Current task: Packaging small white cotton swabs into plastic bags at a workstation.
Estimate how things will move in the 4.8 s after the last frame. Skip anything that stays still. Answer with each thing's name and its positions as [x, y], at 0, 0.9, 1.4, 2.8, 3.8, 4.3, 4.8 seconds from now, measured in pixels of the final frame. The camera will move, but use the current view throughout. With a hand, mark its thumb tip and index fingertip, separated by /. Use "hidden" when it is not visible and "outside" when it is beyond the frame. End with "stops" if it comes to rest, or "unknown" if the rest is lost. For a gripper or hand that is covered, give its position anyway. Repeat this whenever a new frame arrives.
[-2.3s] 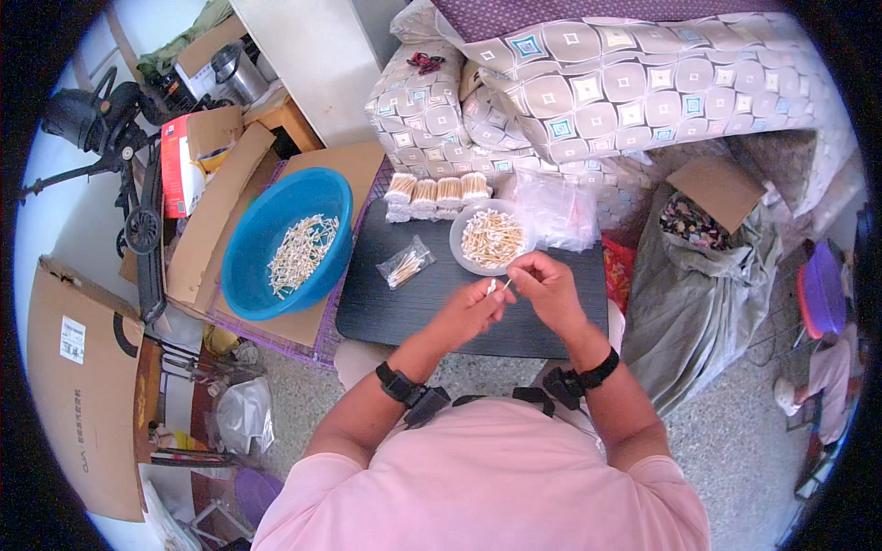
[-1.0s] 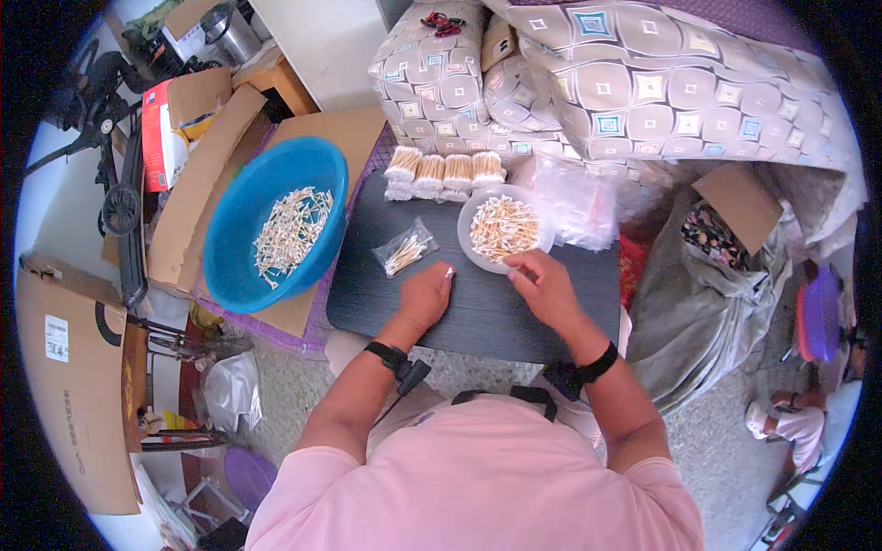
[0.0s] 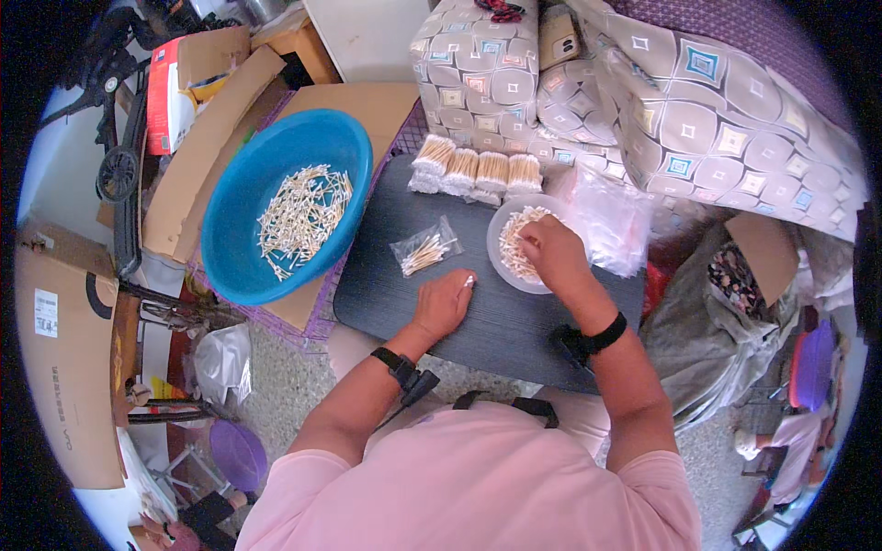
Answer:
small bunch of cotton swabs: [469, 281] [497, 301] [505, 328] [510, 315] [458, 269] [467, 271] [469, 274]
wooden cotton swab: hidden [553, 305] [543, 325] [553, 323] hidden hidden hidden
left hand: [469, 284]/[471, 279] [512, 301]/[521, 313] [525, 333]/[525, 343] [534, 325]/[537, 326] [468, 266]/[478, 273] [469, 272]/[473, 267] [473, 275]/[476, 271]
right hand: [524, 246]/[525, 239] [573, 298]/[566, 292] [554, 323]/[549, 315] [547, 332]/[543, 323] [529, 328]/[528, 322] [550, 254]/[552, 239] [530, 234]/[532, 224]

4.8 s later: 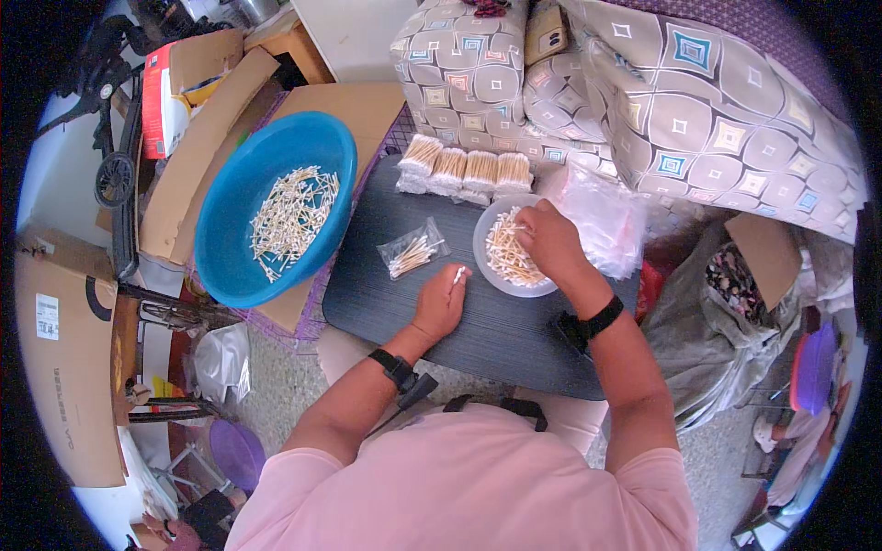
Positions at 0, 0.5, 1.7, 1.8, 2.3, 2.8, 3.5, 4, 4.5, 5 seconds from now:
small bunch of cotton swabs: [458, 275] [461, 272] [482, 300] [481, 302] [490, 312] stops
wooden cotton swab: hidden [559, 245] [511, 309] [512, 310] [517, 317] stops
left hand: [462, 276]/[465, 273] [464, 274]/[466, 270] [496, 302]/[495, 306] [496, 305]/[495, 309] [504, 319]/[500, 319] stops
right hand: [520, 235]/[522, 225] [550, 245]/[553, 240] [530, 318]/[531, 314] stops

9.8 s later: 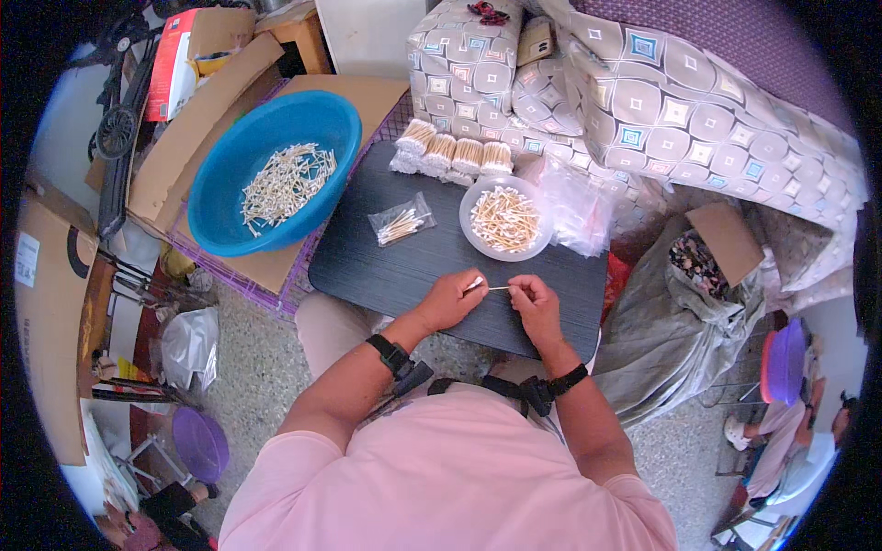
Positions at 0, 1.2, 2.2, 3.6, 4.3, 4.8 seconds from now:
small bunch of cotton swabs: [474, 284] [474, 281] [472, 289] [443, 264] [438, 244] [448, 265]
wooden cotton swab: hidden hidden hidden [518, 206] [492, 247] [472, 277]
left hand: [486, 291]/[482, 288] [486, 289]/[482, 285] [485, 294]/[490, 303] [439, 269]/[440, 264] [446, 249]/[446, 247] [463, 265]/[464, 274]
right hand: [512, 289]/[511, 285] [513, 285]/[513, 279] [504, 307]/[500, 296] [520, 223]/[522, 218] [495, 269]/[495, 268] [478, 289]/[480, 285]

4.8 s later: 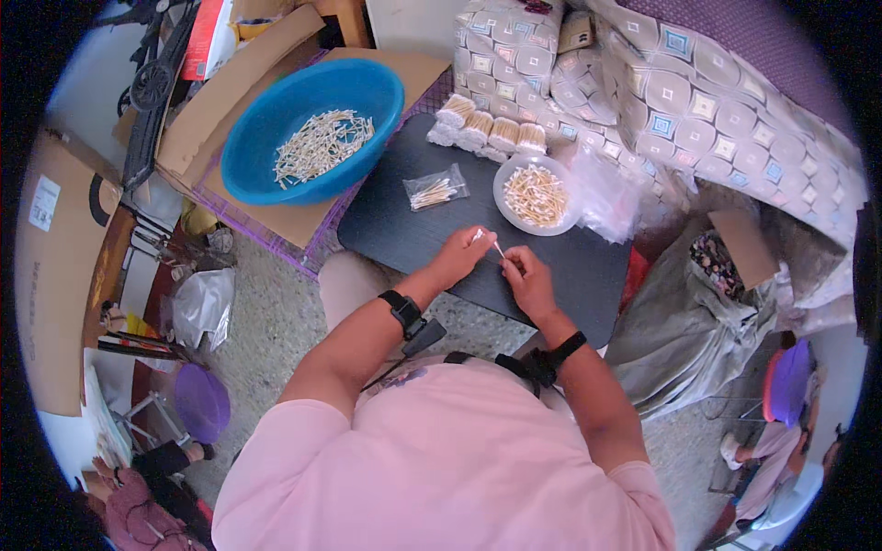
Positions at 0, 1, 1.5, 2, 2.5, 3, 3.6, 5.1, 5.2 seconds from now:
small bunch of cotton swabs: [477, 237] [491, 253] [487, 234] [497, 197] [495, 197] [495, 203] [467, 224] [492, 254] [497, 250]
wooden cotton swab: hidden hidden hidden hidden hidden [502, 204] [503, 240] hidden hidden
left hand: [491, 237]/[491, 247] [501, 262]/[497, 271] [503, 243]/[497, 249] [502, 207]/[494, 197] [499, 209]/[489, 196] [498, 214]/[496, 202] [489, 234]/[485, 236] [504, 259]/[505, 272] [506, 254]/[506, 266]

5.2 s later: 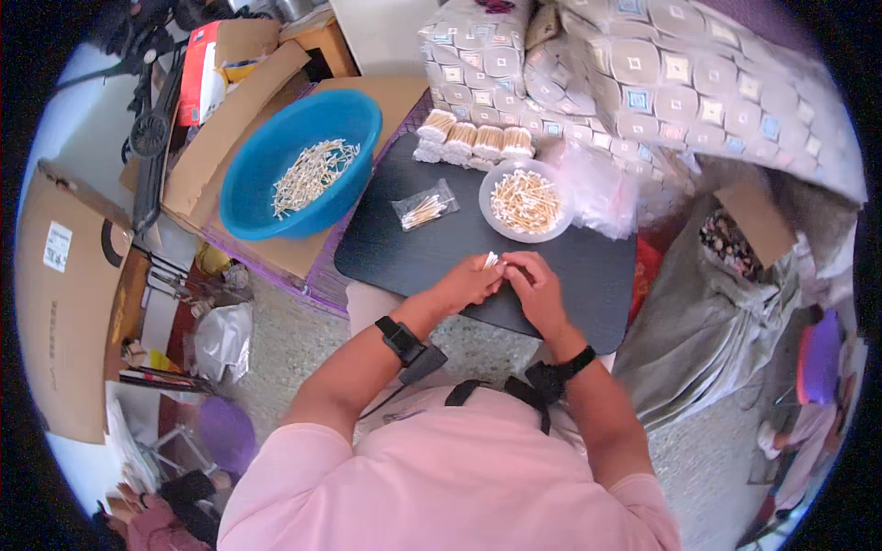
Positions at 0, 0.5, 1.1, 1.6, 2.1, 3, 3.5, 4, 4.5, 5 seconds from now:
small bunch of cotton swabs: [491, 260] [476, 245] [482, 245] [482, 246] [481, 245] [475, 231] [486, 246] [502, 262] [498, 259] [496, 252]
left hand: [500, 263]/[502, 276] [473, 243]/[469, 243] [477, 250]/[475, 245] [478, 250]/[473, 247] [477, 250]/[474, 247] [490, 231]/[494, 243] [499, 247]/[491, 255] [512, 271]/[502, 265] [508, 264]/[500, 263] [503, 259]/[508, 263]
right hand: [513, 270]/[509, 260] [699, 516]/[670, 509] [612, 431]/[606, 439] [502, 183]/[493, 182] [510, 184]/[511, 182] [512, 262]/[515, 262] [519, 259]/[521, 254] [523, 254]/[524, 246] [517, 260]/[515, 255] [547, 218]/[545, 209]

